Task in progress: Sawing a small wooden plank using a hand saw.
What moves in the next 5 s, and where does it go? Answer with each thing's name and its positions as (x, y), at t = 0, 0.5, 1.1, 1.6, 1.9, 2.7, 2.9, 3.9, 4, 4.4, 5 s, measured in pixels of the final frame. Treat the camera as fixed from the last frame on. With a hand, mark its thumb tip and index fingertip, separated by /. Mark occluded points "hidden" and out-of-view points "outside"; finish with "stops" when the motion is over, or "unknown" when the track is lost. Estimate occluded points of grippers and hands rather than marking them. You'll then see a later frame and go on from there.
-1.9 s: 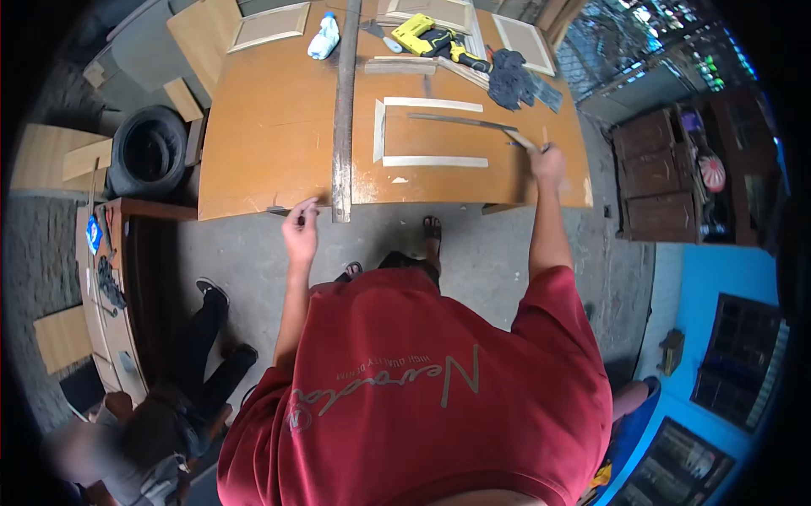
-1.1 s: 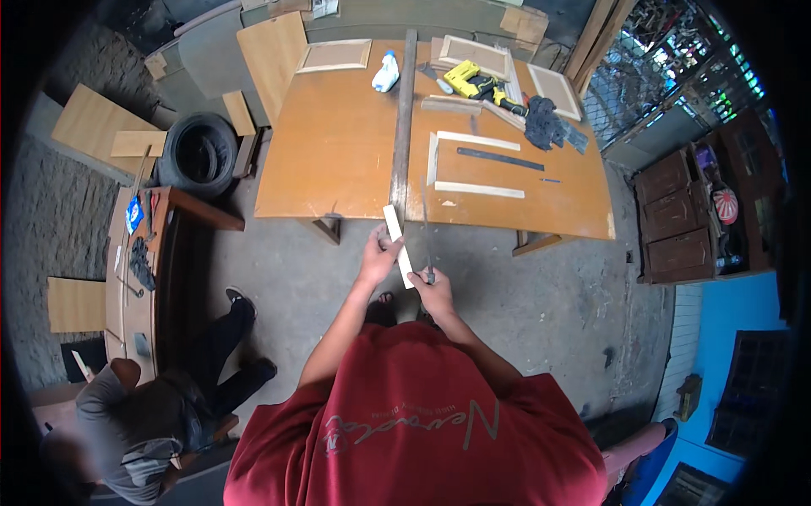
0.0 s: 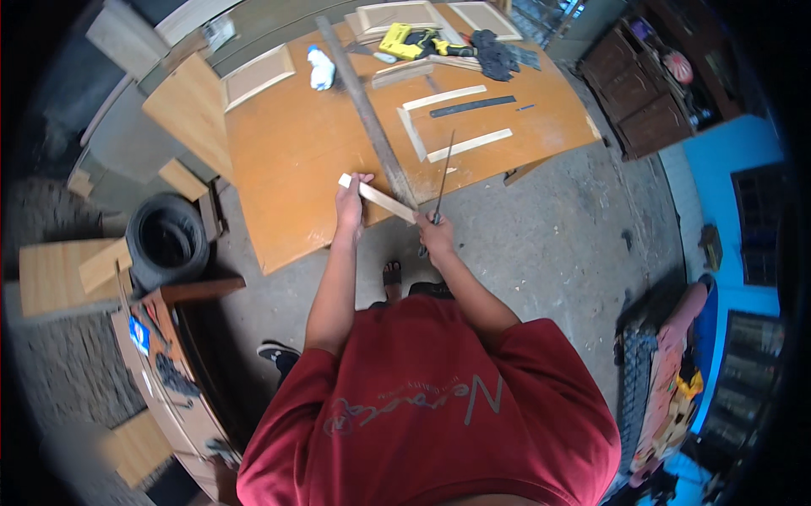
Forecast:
narrow-bladed hand saw: (442, 185) (440, 211) (417, 215) stops
left hand: (359, 173)/(364, 173) (340, 182)/(349, 174) (334, 172)/(331, 167) (327, 170)/(327, 164) (330, 169)/(337, 169) stops
right hand: (414, 214)/(427, 222) (434, 255)/(432, 250) (432, 250)/(418, 256) (430, 252)/(418, 264) (430, 252)/(418, 266) (429, 247)/(418, 263) (429, 254)/(422, 265) (428, 242)/(418, 259) stops

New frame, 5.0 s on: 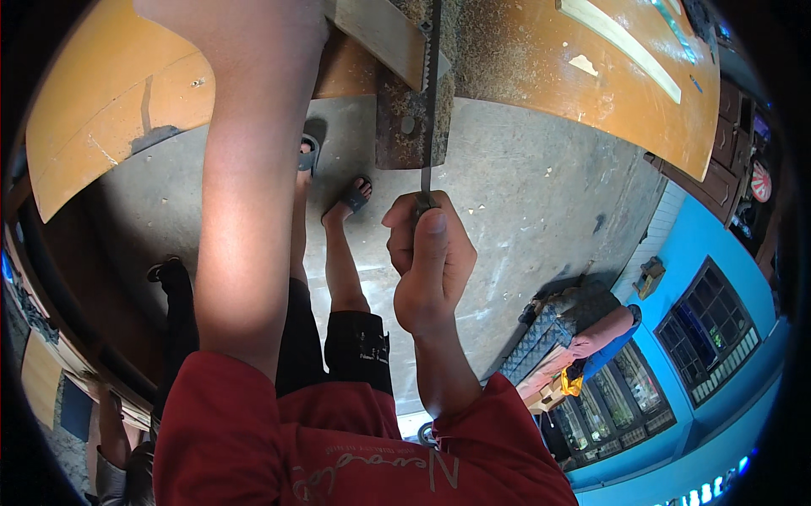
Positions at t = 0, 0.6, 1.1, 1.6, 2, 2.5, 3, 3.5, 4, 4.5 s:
narrow-bladed hand saw: (431, 91) (432, 90) (433, 88) (435, 101) (433, 91) (438, 88) (439, 100) (445, 82) (443, 104) (443, 103)
right hand: (448, 214)/(387, 222) (448, 211)/(390, 218) (447, 210)/(386, 220) (446, 221)/(392, 232) (444, 208)/(388, 224) (448, 208)/(389, 223) (444, 221)/(391, 236) (448, 207)/(391, 224) (448, 225)/(392, 240) (446, 221)/(394, 237)

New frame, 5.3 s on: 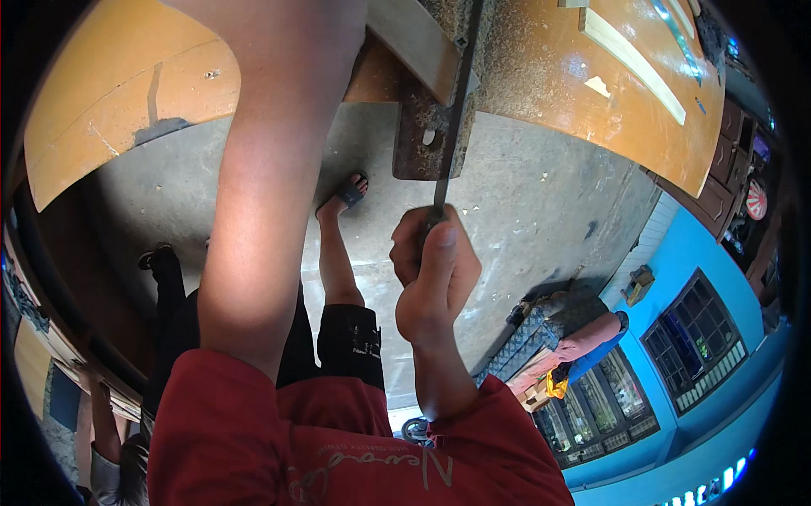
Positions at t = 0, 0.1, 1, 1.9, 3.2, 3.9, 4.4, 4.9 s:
right hand: (458, 227)/(397, 240) (462, 218)/(397, 231) (451, 229)/(395, 243) (452, 231)/(394, 243) (458, 245)/(398, 255) (454, 234)/(397, 251) (452, 211)/(397, 229) (447, 246)/(399, 265)

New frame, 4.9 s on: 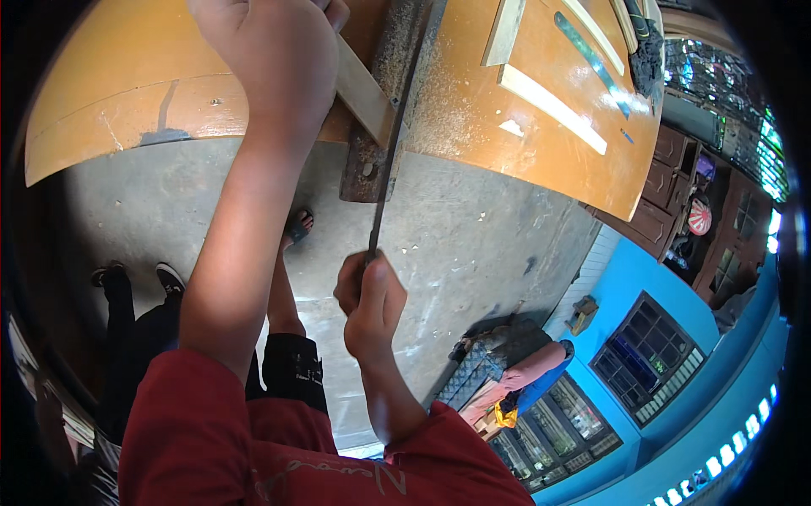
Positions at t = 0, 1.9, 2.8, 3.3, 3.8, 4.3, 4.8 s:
small pale wooden plank: (346, 71) (296, 46) (289, 43) (298, 44) (306, 50) (340, 64) (348, 70)
narrow-bladed hand saw: (392, 152) (357, 135) (358, 107) (368, 115) (369, 116) (377, 148) (378, 185)
right hand: (383, 260)/(343, 279) (358, 236)/(322, 257) (351, 220)/(330, 236) (367, 220)/(327, 245) (353, 217)/(329, 237) (366, 234)/(331, 259) (375, 264)/(335, 298)

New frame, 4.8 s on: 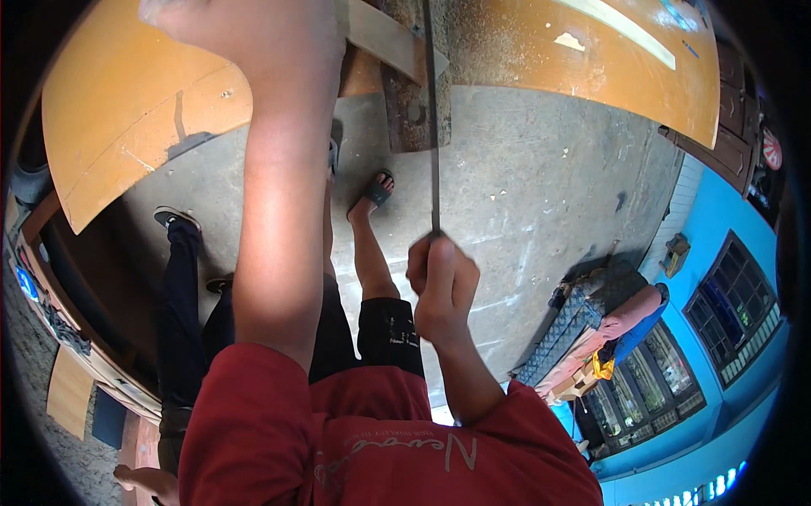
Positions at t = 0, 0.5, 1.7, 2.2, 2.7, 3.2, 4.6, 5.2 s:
small pale wooden plank: (356, 22) (346, 17) (321, 20) (330, 16) (339, 17) (323, 13) (342, 16) (349, 11)
narrow-bladed hand saw: (433, 133) (420, 88) (405, 106) (435, 115) (400, 90) (393, 67) (409, 72) (419, 121)
right hand: (447, 220)/(410, 261) (426, 190)/(399, 224) (413, 209)/(393, 217) (442, 210)/(409, 211) (409, 198)/(390, 218) (394, 172)/(387, 200) (415, 173)/(395, 205) (422, 203)/(399, 230)

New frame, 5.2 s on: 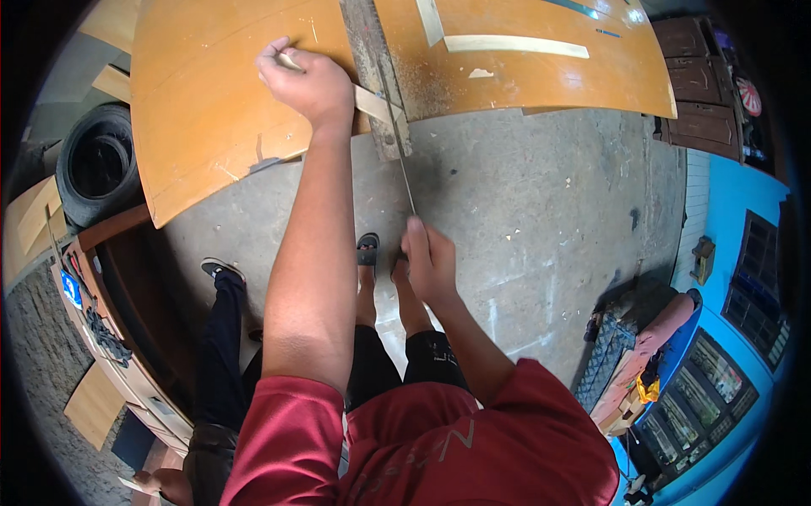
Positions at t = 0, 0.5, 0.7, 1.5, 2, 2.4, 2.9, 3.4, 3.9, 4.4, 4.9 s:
narrow-bladed hand saw: (403, 158) (392, 121) (391, 142) (388, 125) (400, 160) (395, 141) (404, 176) (404, 166) (403, 128) (397, 102) (394, 102)
right hand: (412, 211)/(402, 239) (406, 186)/(399, 218) (403, 202)/(398, 226) (403, 183)/(400, 217) (411, 217)/(405, 241) (408, 200)/(403, 228) (414, 226)/(406, 251) (418, 214)/(409, 245) (420, 192)/(411, 228) (418, 173)/(407, 208) (410, 169)/(402, 201)

